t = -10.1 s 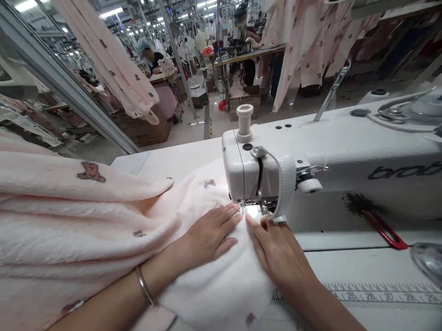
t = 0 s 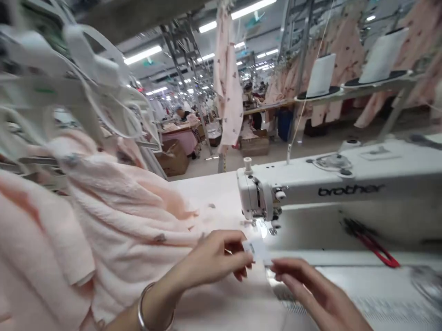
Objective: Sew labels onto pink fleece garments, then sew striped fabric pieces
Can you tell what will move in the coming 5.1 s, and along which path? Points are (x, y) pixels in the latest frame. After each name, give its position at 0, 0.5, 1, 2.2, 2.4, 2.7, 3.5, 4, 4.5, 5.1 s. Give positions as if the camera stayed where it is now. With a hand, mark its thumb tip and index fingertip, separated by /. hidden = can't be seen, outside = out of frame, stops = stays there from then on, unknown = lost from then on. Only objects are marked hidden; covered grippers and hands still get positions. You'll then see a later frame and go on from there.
pink fleece garment with bear print: (148, 234) (148, 234) (148, 234) (166, 240) stops
small white label: (257, 251) (261, 266) (264, 260) (260, 242) stops
left hand: (253, 253)/(248, 258) (263, 262)/(257, 264) (264, 250)/(257, 257) (258, 238)/(254, 244) (257, 238)/(253, 244) (257, 238)/(253, 244) (254, 277)/(260, 248) stops

